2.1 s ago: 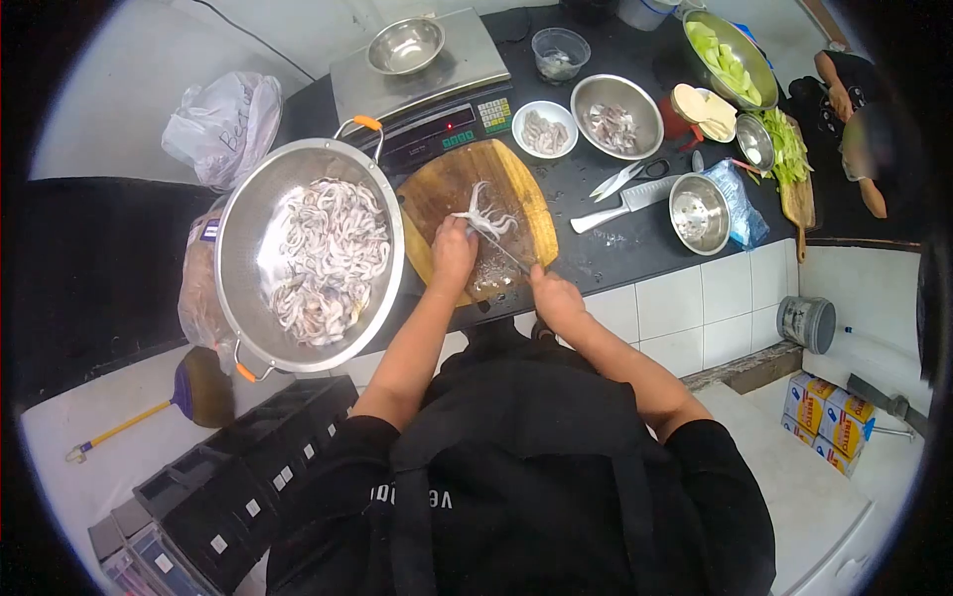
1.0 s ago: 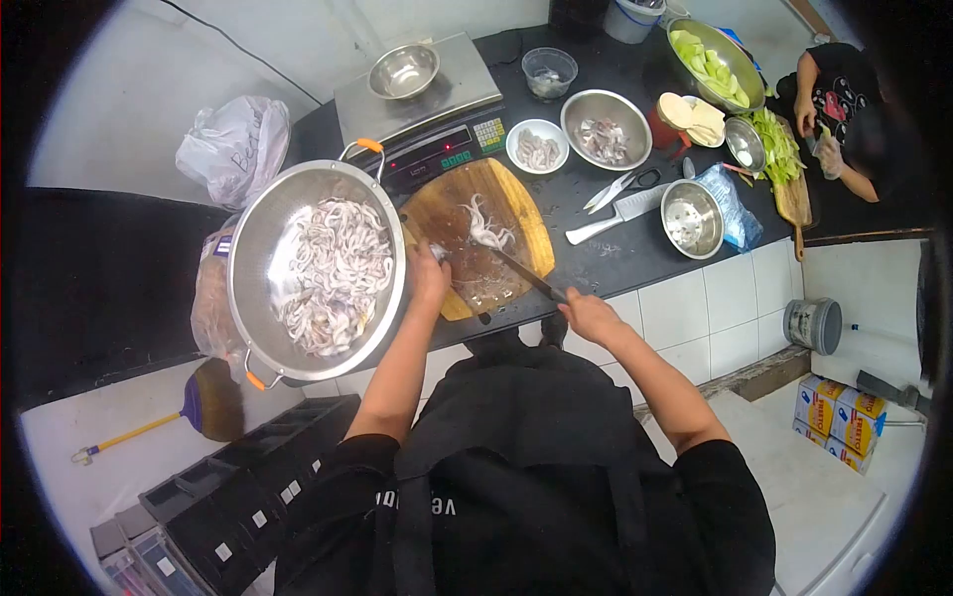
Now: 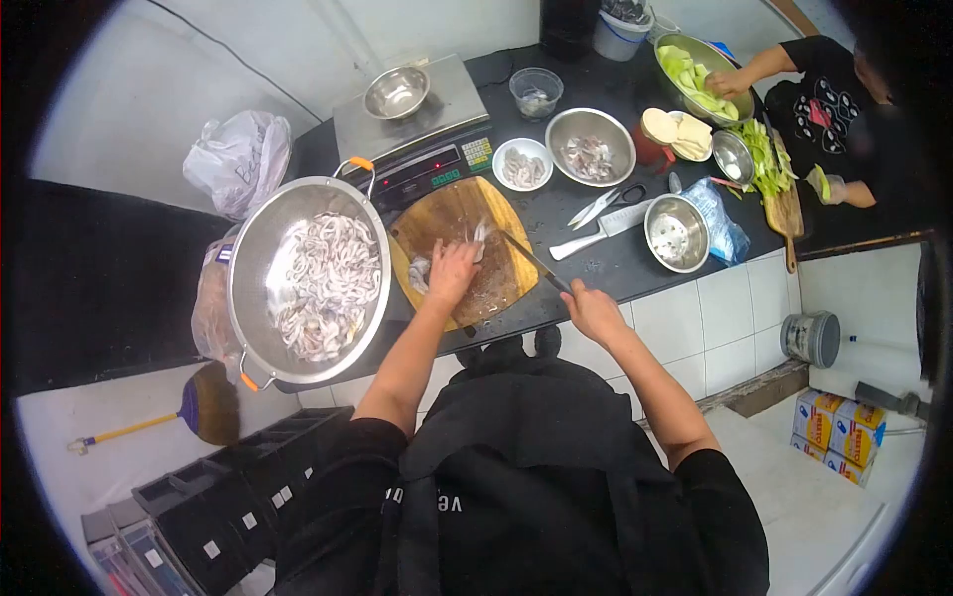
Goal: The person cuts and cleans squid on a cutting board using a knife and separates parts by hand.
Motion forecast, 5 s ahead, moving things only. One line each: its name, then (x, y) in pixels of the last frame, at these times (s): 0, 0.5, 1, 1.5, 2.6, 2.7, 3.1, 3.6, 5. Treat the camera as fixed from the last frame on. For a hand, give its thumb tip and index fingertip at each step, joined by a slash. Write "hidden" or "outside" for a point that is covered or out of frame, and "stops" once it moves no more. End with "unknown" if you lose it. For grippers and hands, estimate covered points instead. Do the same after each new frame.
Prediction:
dark-bladed kitchen knife: (542, 268) (503, 269) (502, 275) (496, 274) (496, 272) (497, 272) (499, 271) (500, 270) (509, 275)
left hand: (473, 265)/(475, 242) (472, 267)/(462, 250) (469, 268)/(463, 254) (467, 266)/(463, 257) (464, 262)/(462, 254) (465, 260)/(463, 254) (465, 260)/(463, 255) (463, 263)/(462, 257) (473, 248)/(457, 242)
right hand: (565, 295)/(578, 294) (529, 293)/(541, 291) (525, 299)/(538, 297) (518, 300)/(530, 298) (514, 294)/(526, 293) (514, 293)/(526, 292) (517, 295)/(528, 291) (524, 294)/(536, 290) (528, 292)/(544, 296)

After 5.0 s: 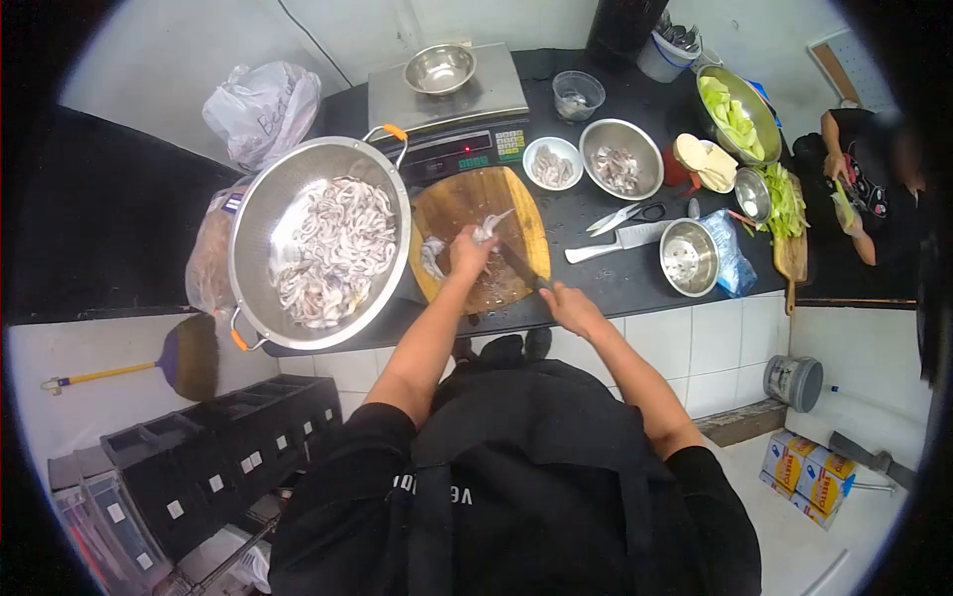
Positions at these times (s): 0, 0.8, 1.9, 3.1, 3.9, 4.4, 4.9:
dark-bladed kitchen knife: (526, 270) (415, 288) (583, 274) (548, 293) (559, 294) (520, 258) (516, 262)
squid piece with spread tentacles: (487, 229) (340, 263) hidden hidden hidden hidden hidden
compact squid piece: (432, 255) (432, 255) (455, 254) (500, 250) stops
left hand: (491, 237)/(475, 228) (341, 277)/(329, 263) (456, 255)/(449, 250) (500, 260)/(489, 249) (508, 280)/(511, 274) (493, 254)/(487, 241) (493, 253)/(486, 241)
right hand: (542, 290)/(556, 296) (462, 303)/(485, 296) (605, 298)/(618, 304) (575, 316)/(586, 315) (584, 318)/(598, 318) (540, 290)/(552, 291) (530, 289)/(543, 290)

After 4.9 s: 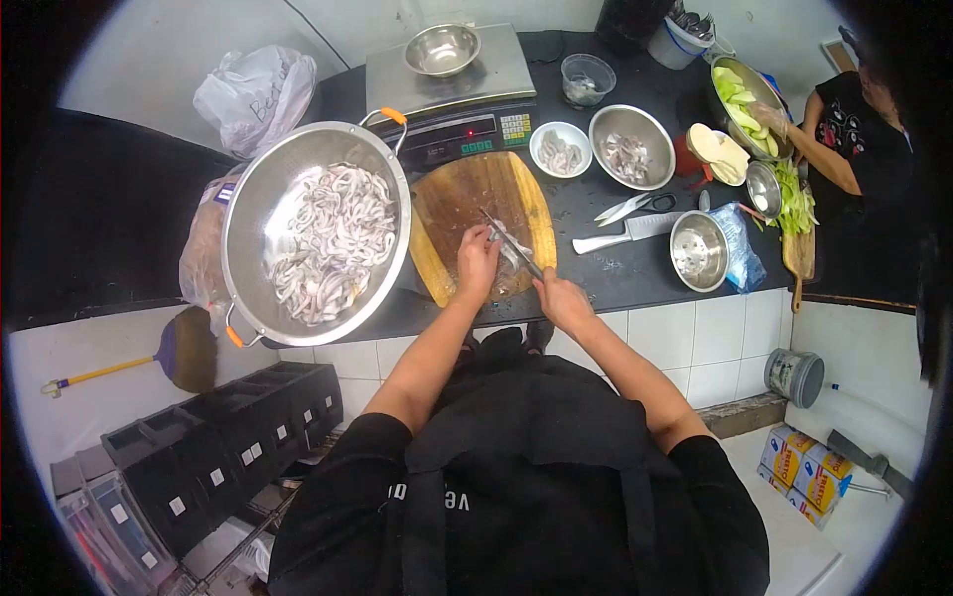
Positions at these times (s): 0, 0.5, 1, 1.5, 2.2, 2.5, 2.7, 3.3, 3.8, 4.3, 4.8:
dark-bladed kitchen knife: (521, 253) (522, 254) (516, 251) (509, 243) (510, 243) (510, 230) (515, 234) (517, 251) (521, 249) (520, 260) (531, 271)
right hand: (536, 282)/(550, 282) (537, 283)/(550, 283) (531, 279)/(541, 277) (520, 268)/(531, 265) (526, 267)/(532, 267) (526, 260)/(539, 259) (530, 260)/(543, 261) (531, 275)/(543, 274) (537, 276)/(549, 276) (537, 289)/(548, 289) (548, 300)/(558, 300)

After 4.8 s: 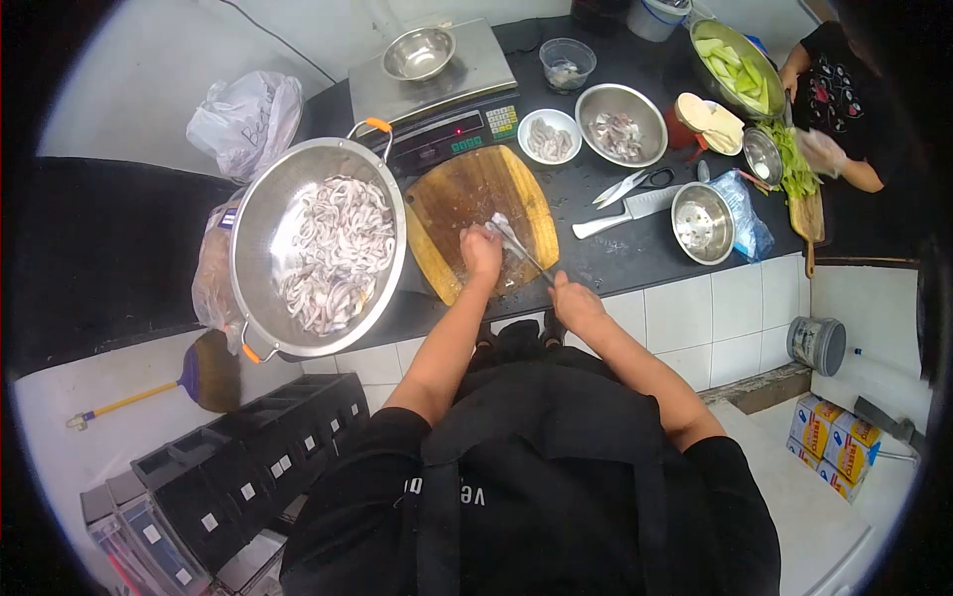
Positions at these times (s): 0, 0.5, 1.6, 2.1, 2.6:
dark-bladed kitchen knife: (532, 261) (564, 286) (547, 263) (488, 261) (374, 229)
compact squid piece: (503, 235) (502, 239) (502, 234) (417, 226) hidden
left hand: (495, 236)/(488, 238) (486, 243)/(478, 242) (510, 242)/(491, 235) (432, 232)/(406, 226) (282, 309)/(266, 297)
right hand: (551, 288)/(563, 287) (595, 318)/(608, 313) (580, 281)/(596, 283) (541, 289)/(566, 288) (416, 252)/(439, 240)

